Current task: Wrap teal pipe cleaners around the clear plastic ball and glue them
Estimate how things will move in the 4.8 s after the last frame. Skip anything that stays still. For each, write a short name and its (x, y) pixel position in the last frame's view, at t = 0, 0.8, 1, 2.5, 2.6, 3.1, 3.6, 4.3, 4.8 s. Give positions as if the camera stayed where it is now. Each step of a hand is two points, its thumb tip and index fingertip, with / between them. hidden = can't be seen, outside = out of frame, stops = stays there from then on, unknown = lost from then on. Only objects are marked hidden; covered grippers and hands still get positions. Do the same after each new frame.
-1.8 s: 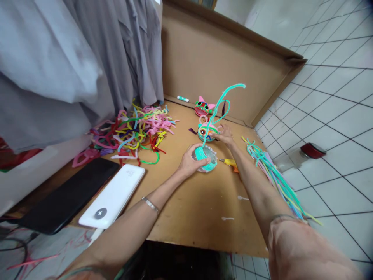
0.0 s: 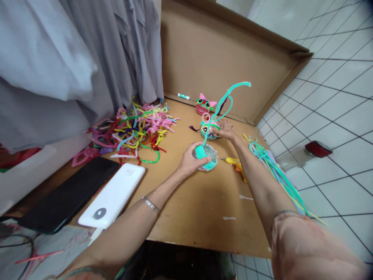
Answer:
clear plastic ball wrapped with teal pipe cleaners: (206, 157) (206, 158) (207, 158) (211, 163) (213, 165) (209, 162) stops
yellow hot glue gun: (235, 163) (235, 163) (235, 163) (235, 163) (235, 163) (235, 163) (235, 163) (246, 171) (250, 167)
left hand: (210, 159)/(203, 145) (210, 159)/(204, 145) (210, 159)/(204, 145) (216, 166)/(210, 150) (218, 168)/(211, 151) (213, 162)/(204, 147) (213, 162)/(204, 148) (213, 163)/(205, 148) (215, 167)/(208, 151)
right hand: (210, 132)/(214, 126) (212, 137)/(214, 127) (212, 137)/(214, 127) (232, 151)/(229, 151) (236, 157)/(231, 157) (256, 165)/(251, 164) (252, 165)/(245, 166) (235, 165)/(244, 168) (238, 164)/(243, 164)

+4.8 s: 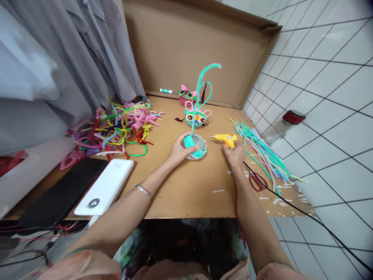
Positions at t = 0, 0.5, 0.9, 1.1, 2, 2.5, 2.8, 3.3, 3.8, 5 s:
yellow hot glue gun: (226, 139) (221, 134) (220, 134) (220, 134) (220, 134) (220, 134) (221, 134) (223, 133) (227, 144) hidden
right hand: (224, 144)/(230, 144) (221, 142)/(224, 140) (221, 143)/(224, 142) (221, 143)/(224, 143) (222, 143)/(225, 145) (224, 144)/(227, 146) (223, 143)/(226, 145) (222, 142)/(225, 144) (223, 148)/(231, 149) (200, 136)/(203, 136)

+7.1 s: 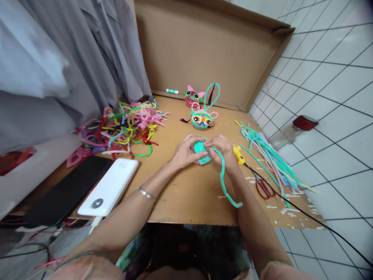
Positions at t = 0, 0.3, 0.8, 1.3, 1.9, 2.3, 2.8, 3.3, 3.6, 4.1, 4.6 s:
left hand: (207, 154)/(204, 142) (207, 154)/(204, 142) (207, 163)/(206, 143) (203, 158)/(203, 141) (203, 155)/(200, 139) (202, 153)/(199, 138) (202, 153)/(199, 138) (203, 152)/(200, 138) (202, 153)/(201, 139) (201, 154)/(200, 139) (204, 153)/(200, 140)
right hand: (205, 147)/(204, 150) (206, 147)/(205, 148) (204, 146)/(207, 148) (204, 147)/(205, 146) (208, 143)/(206, 143) (206, 147)/(203, 150) (204, 148)/(202, 151) (204, 148)/(201, 150) (204, 150)/(199, 152) stops

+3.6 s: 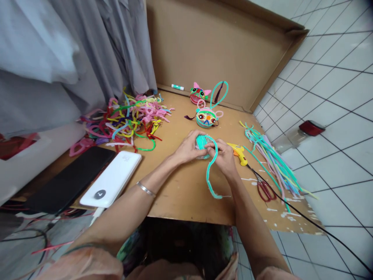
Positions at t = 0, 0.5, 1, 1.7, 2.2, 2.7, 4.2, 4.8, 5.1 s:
clear plastic ball wrapped with teal pipe cleaners: (203, 145) (204, 144) (204, 145) (203, 145) (205, 145) (204, 145) (208, 146) (214, 143) (215, 139)
left hand: (206, 151)/(205, 137) (205, 152)/(205, 137) (208, 151)/(205, 138) (206, 151)/(205, 137) (206, 153)/(206, 138) (205, 151)/(204, 138) (208, 157)/(206, 139) (210, 157)/(209, 137) (204, 122)/(202, 124)
right hand: (209, 149)/(204, 150) (211, 149)/(204, 147) (208, 148)/(202, 148) (209, 147)/(203, 147) (208, 147)/(202, 145) (208, 145)/(205, 146) (213, 144)/(210, 140) (213, 144)/(211, 138) (218, 137)/(214, 133)

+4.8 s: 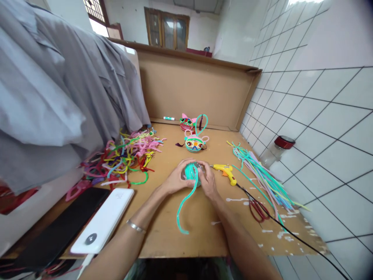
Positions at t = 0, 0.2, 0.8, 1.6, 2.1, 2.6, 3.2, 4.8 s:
left hand: (197, 183)/(196, 163) (187, 153)/(187, 153) (198, 118)/(199, 115) (200, 118)/(202, 114) (190, 121)/(188, 116) (192, 144)/(189, 138) (193, 145)/(190, 142) unknown
right hand: (200, 169)/(198, 164) (203, 162)/(200, 159) (205, 116)/(207, 115) (201, 118)/(200, 119) (201, 122)/(205, 112) (197, 145)/(201, 143) (196, 145)/(200, 142) (201, 146)/(203, 148)

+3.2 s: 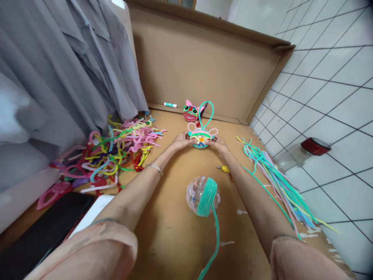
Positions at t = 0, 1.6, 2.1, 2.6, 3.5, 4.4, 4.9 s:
clear plastic ball wrapped with teal pipe cleaners: (203, 196) (203, 196) (203, 196) (203, 196) (204, 220) (206, 213) (200, 201)
right hand: (203, 141)/(207, 137) (207, 142)/(209, 144) (215, 140)/(215, 140) (210, 148)/(207, 139) (209, 149)/(208, 136) (215, 170)/(206, 170) (214, 172)/(203, 171)

